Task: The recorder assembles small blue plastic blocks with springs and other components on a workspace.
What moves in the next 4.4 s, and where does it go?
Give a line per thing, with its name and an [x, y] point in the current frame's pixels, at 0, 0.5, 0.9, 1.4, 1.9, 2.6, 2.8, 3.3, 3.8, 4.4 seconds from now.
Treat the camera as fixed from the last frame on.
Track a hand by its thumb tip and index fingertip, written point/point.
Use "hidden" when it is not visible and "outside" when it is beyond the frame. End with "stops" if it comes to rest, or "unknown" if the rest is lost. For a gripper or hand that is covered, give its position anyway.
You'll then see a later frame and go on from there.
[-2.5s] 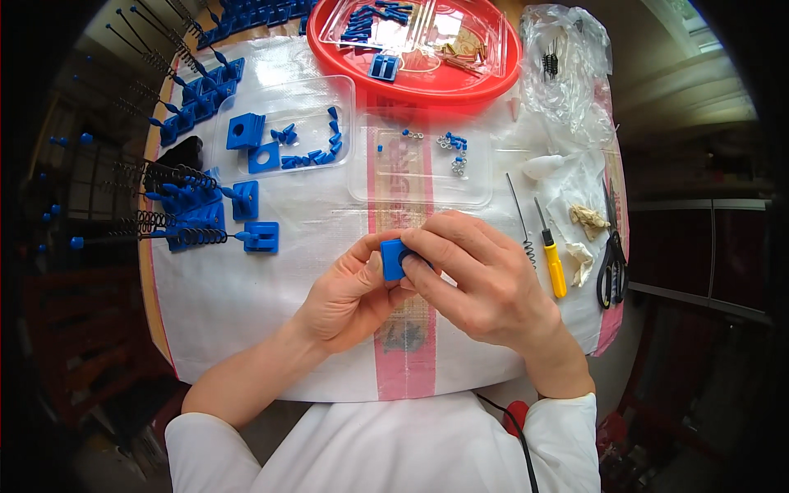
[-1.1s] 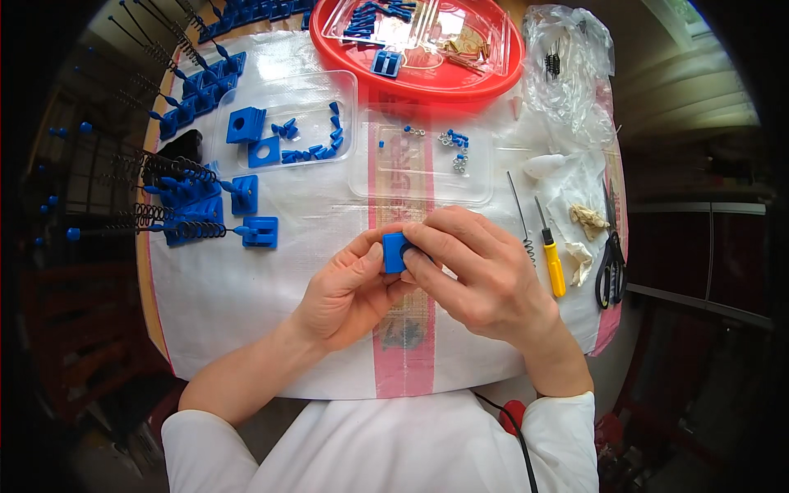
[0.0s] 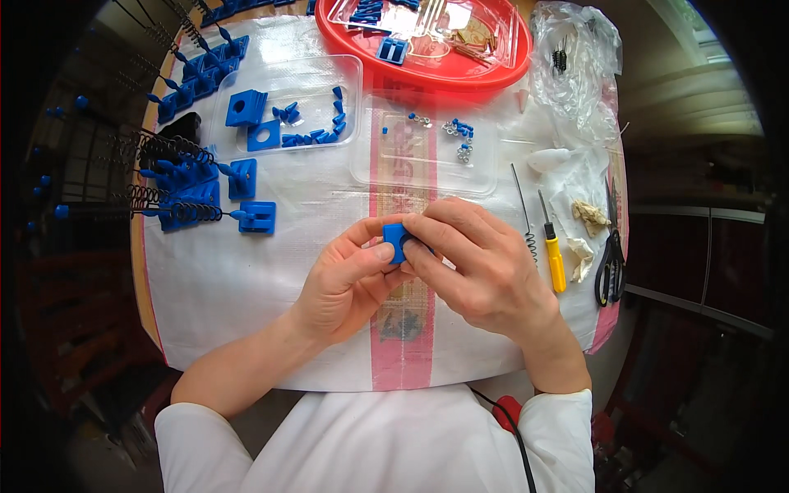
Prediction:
left hand: [384, 243]/[402, 218] [387, 244]/[404, 220] [386, 242]/[405, 221] [370, 237]/[407, 220] [375, 238]/[405, 217] [378, 233]/[409, 216] [379, 231]/[411, 216] [372, 223]/[408, 207] [377, 229]/[410, 208] [375, 232]/[410, 217]
right hand: [425, 261]/[420, 241] [425, 262]/[421, 241] [424, 263]/[419, 243] [421, 265]/[419, 246] [429, 265]/[425, 247] [421, 270]/[420, 177] [421, 272]/[422, 175] [439, 268]/[443, 195] [437, 262]/[426, 209] [438, 262]/[428, 218]

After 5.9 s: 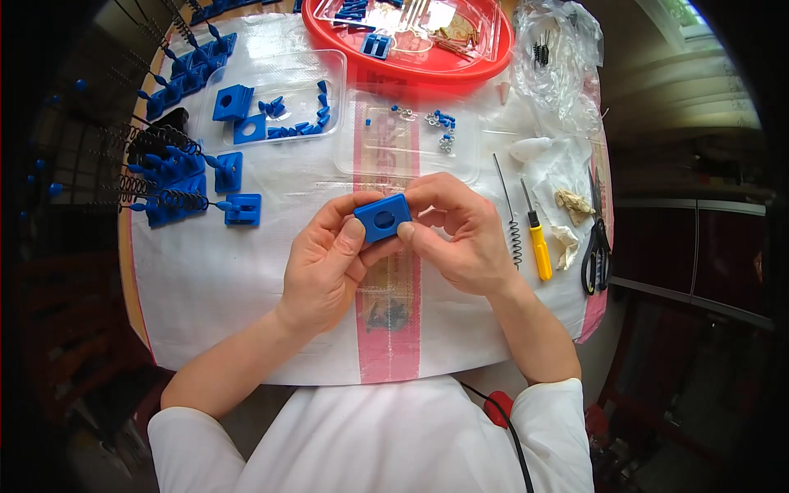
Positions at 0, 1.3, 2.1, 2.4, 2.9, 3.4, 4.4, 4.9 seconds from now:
blue plastic block with round hole: [383, 218] [365, 221] [382, 224] [383, 217] [383, 227] [372, 205] [374, 216] [383, 217]
left hand: [353, 217]/[377, 196] [347, 209]/[352, 198] [370, 214]/[371, 202] [373, 212]/[372, 202] [372, 223]/[371, 213] [363, 209]/[361, 178] [369, 217]/[380, 189] [373, 225]/[392, 206]
right hand: [406, 228]/[402, 200] [384, 226]/[378, 212] [405, 210]/[398, 207] [400, 215]/[397, 206] [395, 222]/[400, 213] [395, 217]/[399, 205] [392, 218]/[399, 208] [397, 230]/[386, 226]

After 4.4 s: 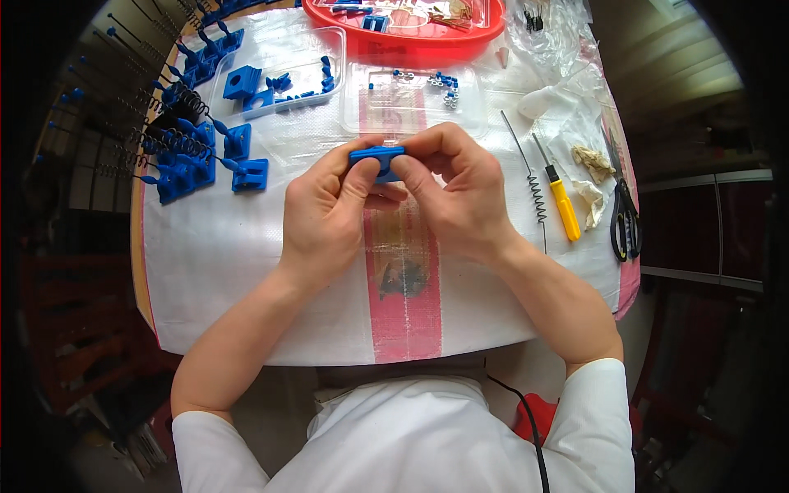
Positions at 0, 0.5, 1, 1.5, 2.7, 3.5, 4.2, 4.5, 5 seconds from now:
blue plastic block with round hole: [380, 164] [389, 164] [393, 170] [395, 174] [389, 158] [387, 171] [395, 179] [396, 181] [400, 184]
left hand: [374, 163]/[385, 139] [378, 167]/[398, 154] [380, 173]/[401, 153] [379, 175]/[401, 155] [376, 171]/[388, 150] [374, 172]/[398, 153] [377, 176]/[405, 153] [375, 181]/[402, 156] [379, 186]/[404, 154]
right hand: [399, 164]/[405, 154] [405, 175]/[395, 178] [408, 174]/[382, 175] [409, 177]/[382, 172] [407, 170]/[421, 169] [411, 164]/[411, 179] [408, 185]/[397, 183] [409, 186]/[399, 186] [415, 188]/[416, 187]

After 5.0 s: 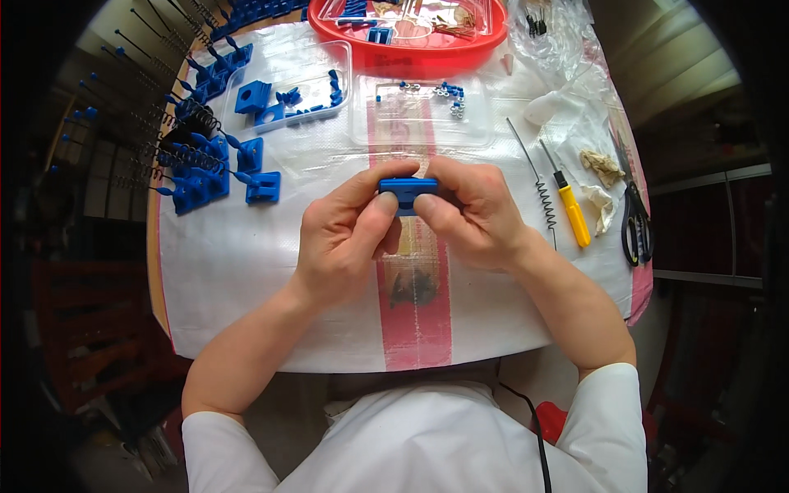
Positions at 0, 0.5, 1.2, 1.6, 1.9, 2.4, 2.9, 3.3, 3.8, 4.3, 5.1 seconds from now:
blue plastic block with round hole: [407, 195] [404, 207] [408, 206] [408, 207] [409, 199] [403, 192] [378, 169] [362, 184] [355, 195] [359, 200] [379, 197]
left hand: [386, 197]/[410, 165] [385, 204]/[414, 176] [391, 205]/[420, 179] [390, 205]/[419, 183] [389, 201]/[416, 173] [383, 195]/[409, 165] [364, 167]/[376, 147] [360, 163]/[373, 150] [393, 189]/[398, 177] [389, 195]/[399, 180] [399, 206]/[394, 169]
right hand: [421, 198]/[423, 197] [423, 212]/[400, 197] [423, 210]/[412, 209] [422, 208]/[412, 210] [422, 199]/[408, 197] [418, 200]/[403, 193] [406, 186]/[404, 192] [412, 173]/[406, 177] [407, 186]/[405, 185] [406, 188]/[406, 193] [419, 172]/[416, 170]

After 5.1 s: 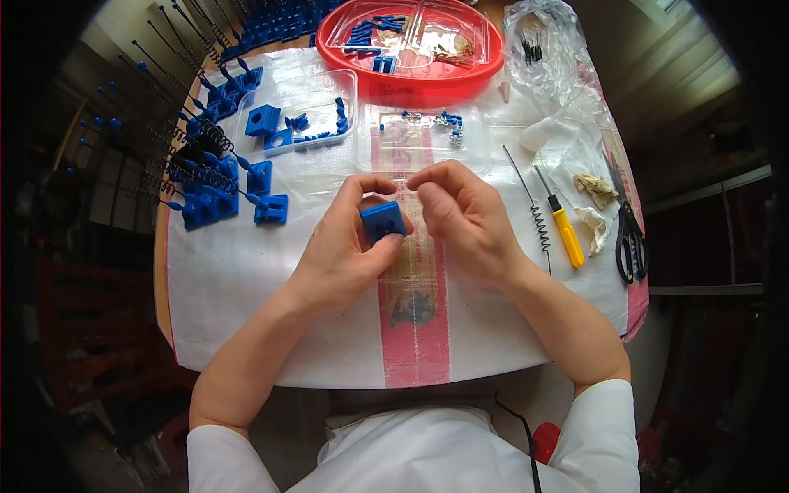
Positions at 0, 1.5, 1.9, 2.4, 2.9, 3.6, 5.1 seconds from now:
blue plastic block with round hole: [383, 222] [401, 216] [399, 205] [405, 214] stops
left hand: [402, 231]/[398, 196] [396, 219]/[407, 196] [386, 211]/[398, 190] [392, 219]/[413, 197] stops
right hand: [421, 199]/[418, 197] [412, 216]/[422, 204] [413, 221]/[424, 217] [418, 221]/[422, 221] [422, 225]/[434, 230] [423, 226]/[437, 231] [422, 227]/[440, 233]

